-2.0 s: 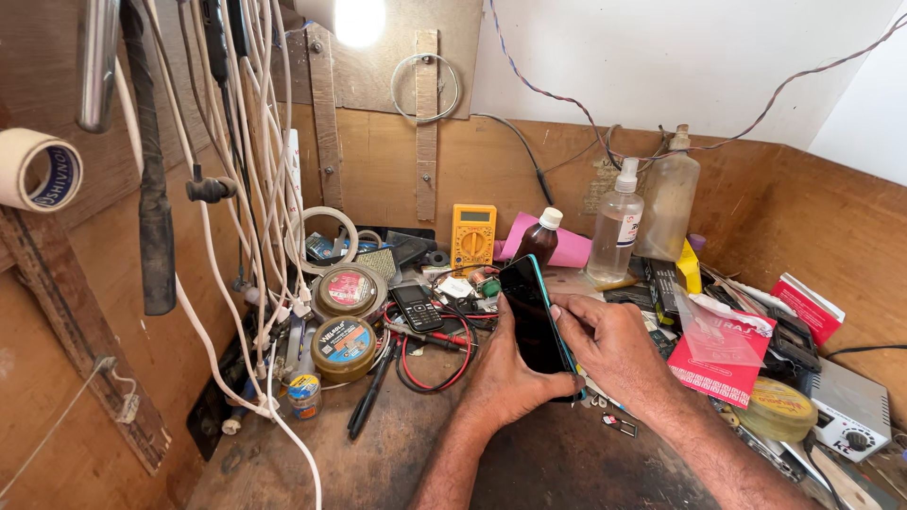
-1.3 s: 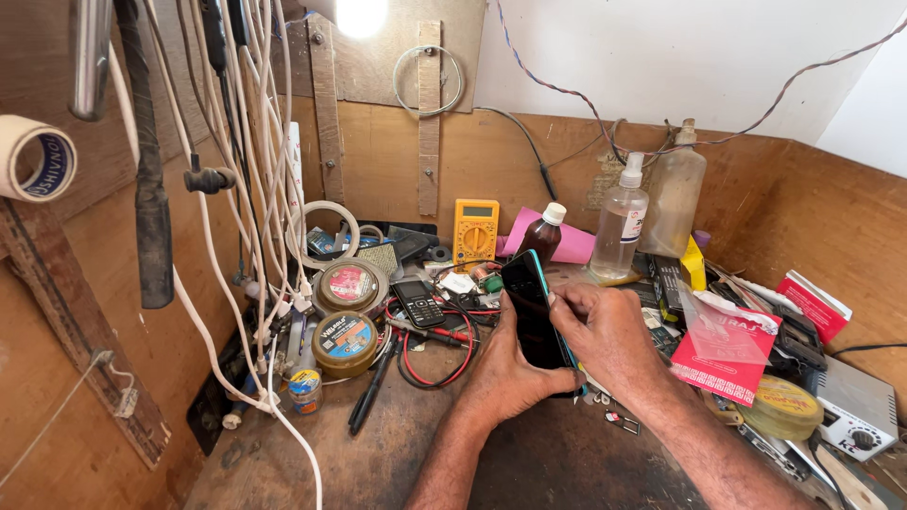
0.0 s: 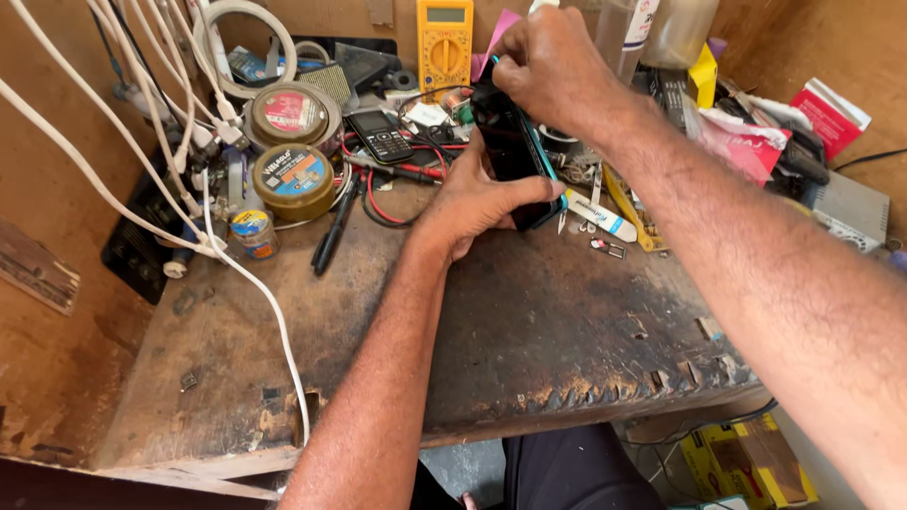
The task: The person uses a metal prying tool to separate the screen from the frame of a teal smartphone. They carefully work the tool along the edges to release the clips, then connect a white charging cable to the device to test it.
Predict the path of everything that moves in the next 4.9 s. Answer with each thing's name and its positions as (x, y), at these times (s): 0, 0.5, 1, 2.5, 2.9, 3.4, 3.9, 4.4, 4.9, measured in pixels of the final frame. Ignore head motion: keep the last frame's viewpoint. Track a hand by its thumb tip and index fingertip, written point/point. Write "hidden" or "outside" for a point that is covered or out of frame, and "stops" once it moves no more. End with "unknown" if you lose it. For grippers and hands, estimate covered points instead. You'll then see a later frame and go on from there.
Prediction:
teal smartphone: (516, 149) (519, 144) (518, 152) (520, 157) (520, 160) (517, 168) (521, 164) (514, 159) (514, 160)
left hand: (556, 191)/(518, 135) (553, 191)/(506, 119) (543, 193)/(496, 131) (530, 201)/(494, 131) (506, 161)/(500, 117) (509, 152)/(478, 119) (508, 157)/(489, 118) (504, 159)/(492, 120) (499, 162)/(500, 123)
right hand: (503, 61)/(497, 55) (521, 53)/(516, 81) (548, 164)/(521, 178) (533, 173)/(517, 159) (533, 171)/(517, 158) (531, 176)/(519, 162) (530, 174)/(524, 165) (511, 186)/(536, 166) (510, 190)/(545, 163)

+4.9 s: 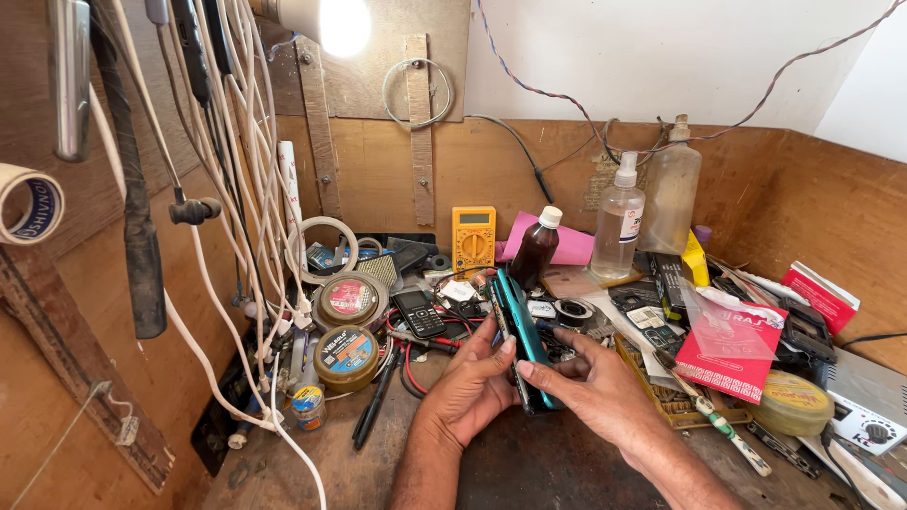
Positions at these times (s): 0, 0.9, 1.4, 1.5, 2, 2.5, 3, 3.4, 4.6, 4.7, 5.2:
teal smartphone: (526, 337) (516, 335) (513, 337) (513, 337) (508, 333) (515, 327) (508, 327) (506, 328) (393, 248) (385, 250) (386, 266)
white charging cable: (302, 456) (302, 456) (302, 456) (302, 456) (302, 456) (302, 456) (302, 456) (302, 456) (302, 456) outside outside
left hand: (512, 342)/(513, 305) (496, 337)/(502, 300) (492, 329)/(501, 302) (483, 319)/(500, 301) (479, 312)/(506, 298) (522, 338)/(481, 299) (539, 333)/(513, 317) (532, 333)/(509, 319) (409, 253)/(394, 241) (400, 255)/(386, 245) (397, 271)/(388, 254)
right hand: (522, 366)/(554, 336) (497, 380)/(564, 332) (494, 384)/(558, 331) (496, 386)/(556, 335) (510, 385)/(526, 347) (523, 377)/(532, 345) (553, 346)/(549, 338) (548, 350)/(546, 343) (352, 477)/(349, 449) (312, 487)/(321, 454) (303, 454)/(299, 455)

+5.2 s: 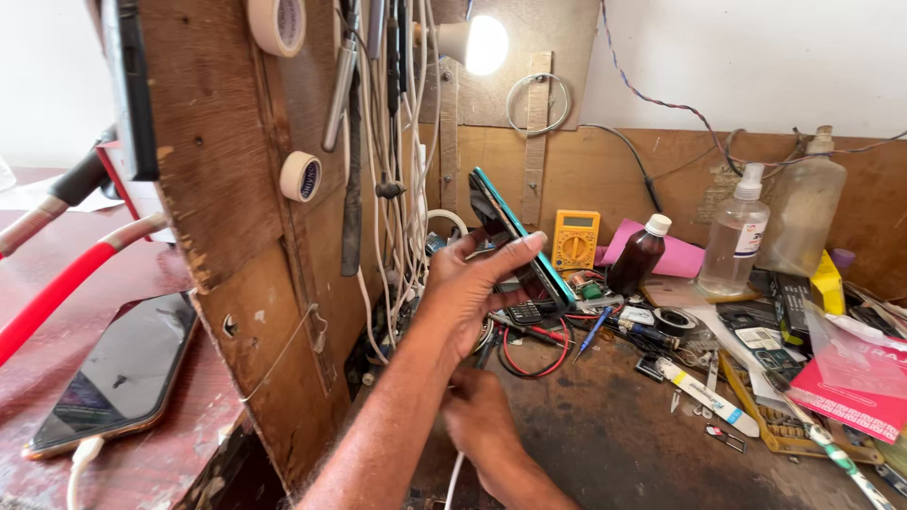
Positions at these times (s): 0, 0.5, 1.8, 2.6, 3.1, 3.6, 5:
teal smartphone: (519, 241) (522, 239) (543, 290) (547, 291) (563, 286) (560, 287) (572, 313)
white charging cable: (456, 470) (565, 413) (620, 458) (617, 462) (618, 466) (621, 464) (621, 406)
left hand: (531, 244)/(518, 233) (529, 228)/(524, 237) (545, 278)/(543, 290) (554, 278)/(545, 283) (576, 282)/(566, 285) (580, 283)/(560, 285) (607, 311)/(571, 312)
right hand: (430, 386)/(425, 388) (600, 341)/(570, 348) (608, 344)/(602, 342) (603, 344)/(599, 346) (613, 345)/(607, 349) (612, 346)/(604, 363) (616, 351)/(608, 336)

